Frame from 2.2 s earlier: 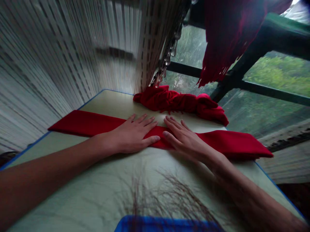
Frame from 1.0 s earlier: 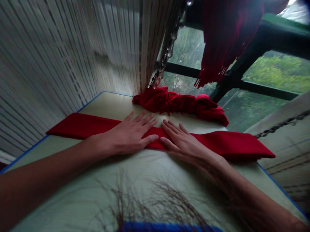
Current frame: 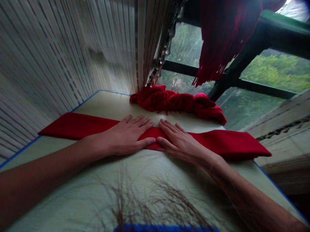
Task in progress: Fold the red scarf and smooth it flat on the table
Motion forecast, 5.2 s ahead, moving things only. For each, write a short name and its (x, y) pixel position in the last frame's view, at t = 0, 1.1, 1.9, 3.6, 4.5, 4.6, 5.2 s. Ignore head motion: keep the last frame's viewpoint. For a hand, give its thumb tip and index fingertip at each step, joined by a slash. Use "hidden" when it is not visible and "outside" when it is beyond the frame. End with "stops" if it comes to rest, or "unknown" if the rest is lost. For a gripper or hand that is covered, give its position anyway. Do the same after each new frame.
folded red scarf: (155, 137) (154, 137) (150, 138) (133, 133) (142, 136) (144, 133) (153, 136)
right hand: (156, 140)/(157, 123) (158, 136)/(156, 120) (153, 143)/(152, 128) (151, 140)/(152, 123) (174, 132)/(174, 122) (174, 133)/(174, 123) (175, 134)/(175, 125)

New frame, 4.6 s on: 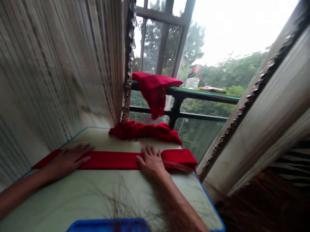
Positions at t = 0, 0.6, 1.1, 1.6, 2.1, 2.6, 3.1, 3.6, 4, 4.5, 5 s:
folded red scarf: (116, 160) (122, 163) (124, 163) (123, 164) (122, 163) (123, 164) (123, 164) (124, 164) (125, 163) (124, 163) (122, 163)
left hand: (87, 157)/(91, 149) (104, 134)/(107, 134) (138, 168)/(141, 155) (139, 169)/(141, 153) (139, 171)/(140, 153) stops

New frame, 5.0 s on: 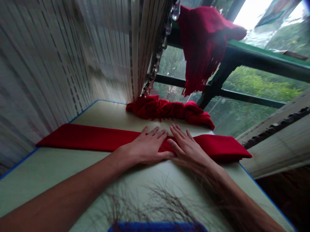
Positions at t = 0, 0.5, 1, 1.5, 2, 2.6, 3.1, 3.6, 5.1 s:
left hand: (176, 155)/(169, 133) (177, 156)/(169, 133) (177, 157)/(169, 133) (177, 153)/(170, 134) (178, 155)/(168, 133) (178, 157)/(169, 131) (160, 139)/(157, 127) (159, 153)/(157, 132) (158, 154)/(156, 133)
right hand: (168, 142)/(168, 127) (168, 141)/(169, 127) (169, 141)/(169, 126) (168, 142)/(169, 127) (168, 142)/(169, 126) (166, 145)/(167, 129) (162, 149)/(162, 131) stops

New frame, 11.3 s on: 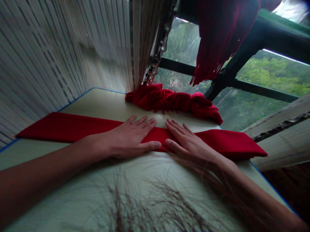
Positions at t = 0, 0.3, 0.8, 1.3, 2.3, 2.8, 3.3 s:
folded red scarf: (156, 139) (156, 139) (156, 139) (155, 139) (167, 135) (168, 136) (175, 136)
right hand: (165, 142)/(163, 123) (166, 140)/(165, 122) (167, 139)/(167, 121) (170, 136)/(171, 121) (180, 126)/(183, 101) (202, 156)/(209, 122) (201, 154)/(209, 121)

